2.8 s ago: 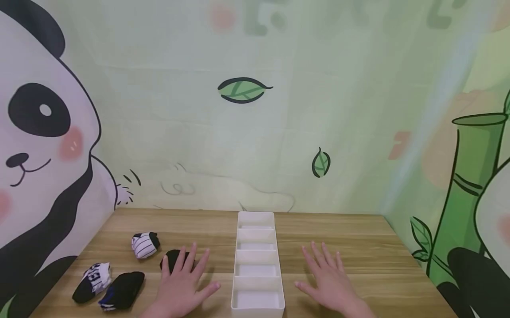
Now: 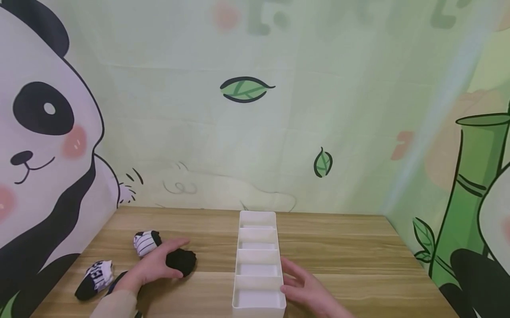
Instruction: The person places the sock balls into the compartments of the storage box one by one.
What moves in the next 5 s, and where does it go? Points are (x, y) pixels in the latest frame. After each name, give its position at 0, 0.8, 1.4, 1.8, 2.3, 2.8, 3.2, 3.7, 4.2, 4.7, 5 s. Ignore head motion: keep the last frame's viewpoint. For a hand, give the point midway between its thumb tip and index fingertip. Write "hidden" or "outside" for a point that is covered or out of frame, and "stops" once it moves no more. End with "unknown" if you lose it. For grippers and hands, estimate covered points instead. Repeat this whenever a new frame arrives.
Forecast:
plain black sock ball: (180, 261) (186, 260) (193, 258) (197, 256) (208, 247) (217, 234) (226, 224) (239, 215) (247, 218) (251, 218) (253, 219)
left hand: (189, 249) (192, 251) (196, 248) (200, 246) (210, 239) (218, 226) (224, 218) (236, 210) (243, 211) (247, 212) (248, 211)

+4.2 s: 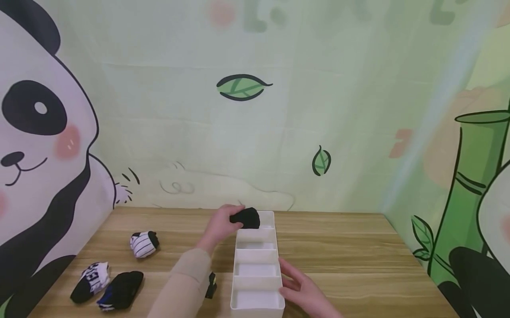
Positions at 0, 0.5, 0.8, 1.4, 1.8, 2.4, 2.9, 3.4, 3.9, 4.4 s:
plain black sock ball: (245, 218) (249, 218) (251, 219) (257, 224) stops
left hand: (241, 211) (245, 211) (246, 211) (246, 213) (246, 213) (247, 213) (242, 214) (234, 223) (223, 233) (208, 239)

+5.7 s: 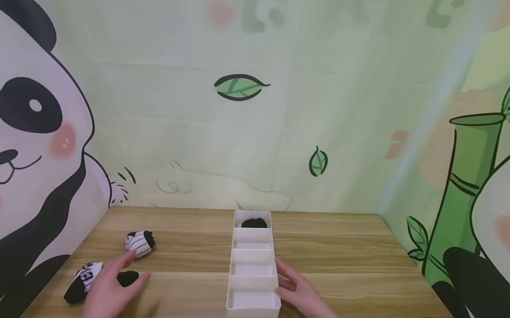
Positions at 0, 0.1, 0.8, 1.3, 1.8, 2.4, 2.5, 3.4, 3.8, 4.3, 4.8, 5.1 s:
black and blue sock ball: (124, 282) (124, 282) (124, 282) (124, 282) (124, 282) (120, 287) (121, 287) (132, 281) (146, 274) (161, 267) (179, 261) (188, 255)
left hand: (151, 253) (147, 254) (132, 267) (131, 271) (130, 274) (133, 276) (133, 276) (141, 270) (153, 263) (166, 255) (182, 250) (189, 245)

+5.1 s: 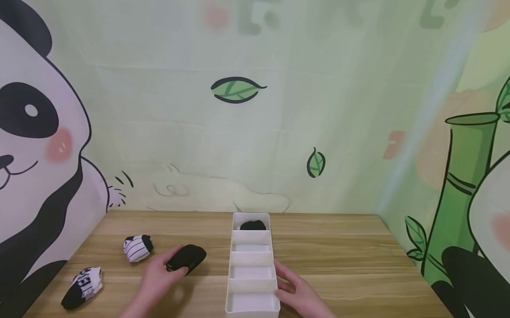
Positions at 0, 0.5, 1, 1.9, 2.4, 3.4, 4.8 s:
black and blue sock ball: (186, 259) (197, 253) (209, 245) (234, 235) (246, 235) (248, 241) (247, 245)
left hand: (188, 248) (198, 243) (209, 236) (233, 228) (243, 226) (248, 231) (235, 226)

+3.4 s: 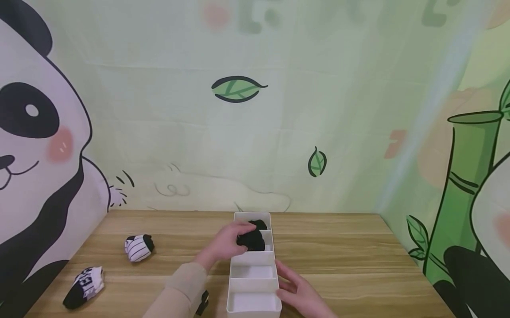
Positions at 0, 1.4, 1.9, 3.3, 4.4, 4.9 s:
left hand: (249, 230) (237, 225) (228, 226) (164, 232) (103, 245) (99, 254)

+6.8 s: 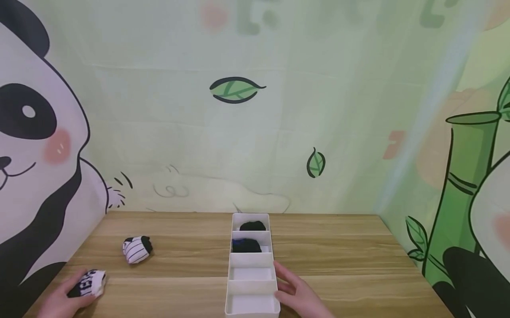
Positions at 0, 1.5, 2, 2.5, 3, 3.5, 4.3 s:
black and white lettered sock ball: (87, 286) (130, 276) (153, 269) (173, 265) (195, 262) (211, 261) (238, 257)
left hand: (102, 273) (141, 260) (163, 257) (181, 253) (201, 251) (216, 249) (240, 248)

